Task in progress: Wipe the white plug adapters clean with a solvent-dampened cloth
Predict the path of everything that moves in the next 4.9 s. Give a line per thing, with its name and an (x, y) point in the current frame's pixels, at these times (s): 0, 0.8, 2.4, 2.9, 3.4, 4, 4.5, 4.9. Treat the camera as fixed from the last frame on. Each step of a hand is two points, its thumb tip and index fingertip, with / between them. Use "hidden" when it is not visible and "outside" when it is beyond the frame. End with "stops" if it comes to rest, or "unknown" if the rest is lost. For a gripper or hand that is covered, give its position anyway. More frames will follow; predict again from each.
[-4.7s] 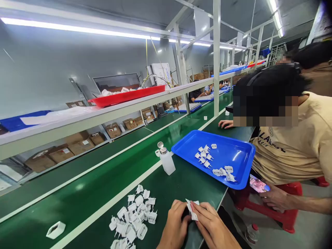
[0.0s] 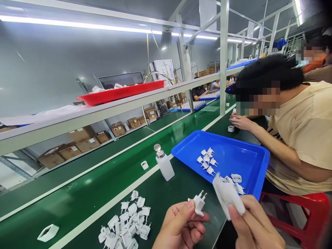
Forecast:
white cleaning cloth: (227, 196) (226, 209) hidden (223, 214) (227, 198) (236, 184) (225, 188) (219, 190)
white plug adapter: (199, 204) hidden (201, 210) (204, 212) (205, 208) (210, 180) (240, 159) (240, 159)
right hand: (230, 210)/(224, 215) (228, 213)/(217, 210) unknown

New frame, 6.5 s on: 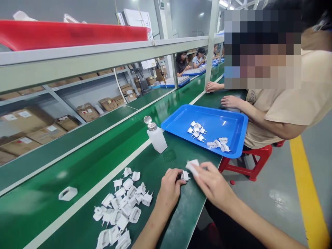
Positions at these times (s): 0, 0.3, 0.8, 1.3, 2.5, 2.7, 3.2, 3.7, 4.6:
white cleaning cloth: (192, 167) (192, 183) (182, 170) (184, 170) (187, 164) (183, 168) (185, 164) (192, 161) (196, 162)
white plug adapter: (185, 176) (184, 176) (174, 170) (172, 169) (182, 172) (183, 175) (184, 173) (184, 175) (184, 176)
left hand: (179, 179)/(185, 176) (180, 181)/(185, 170) (179, 175)/(175, 170) (177, 171)/(173, 170) (181, 173)/(186, 178) (181, 173)/(187, 179) (184, 173)/(189, 179) (187, 175)/(188, 175) (190, 178)/(190, 174)
right hand: (197, 178)/(188, 173) (198, 187)/(196, 192) (185, 165)/(183, 178) (187, 167)/(189, 182) (190, 171)/(188, 181) (189, 176)/(185, 180) (193, 173)/(184, 168) (197, 168)/(187, 160) (200, 170)/(195, 172)

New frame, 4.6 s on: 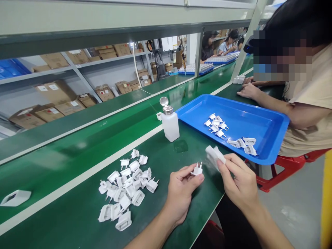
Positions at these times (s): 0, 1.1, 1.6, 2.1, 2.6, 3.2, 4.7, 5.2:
white cleaning cloth: (215, 157) (206, 165) (204, 169) (211, 162) (205, 161) (198, 166) (231, 128) (234, 130)
white plug adapter: (198, 170) (198, 173) (196, 175) (197, 171) (196, 170) (195, 175) (252, 154) (252, 154)
left hand: (205, 174)/(206, 169) (204, 174)/(207, 172) (203, 174)/(208, 179) (200, 177)/(203, 165) (199, 179)/(194, 166) (196, 182)/(199, 169) unknown
right hand: (218, 167)/(213, 169) (209, 166)/(208, 181) (212, 179)/(206, 183) (215, 159)/(223, 176) (210, 165)/(214, 180) (201, 168)/(210, 182) (230, 129)/(229, 135) (237, 134)/(237, 139)

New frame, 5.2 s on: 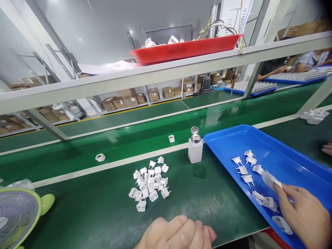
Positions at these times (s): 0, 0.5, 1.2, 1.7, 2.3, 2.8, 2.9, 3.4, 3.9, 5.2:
white cleaning cloth: (271, 181) (261, 185) (241, 193) (230, 206) (225, 211) (224, 214) (224, 215) (220, 209) (220, 216) (218, 161)

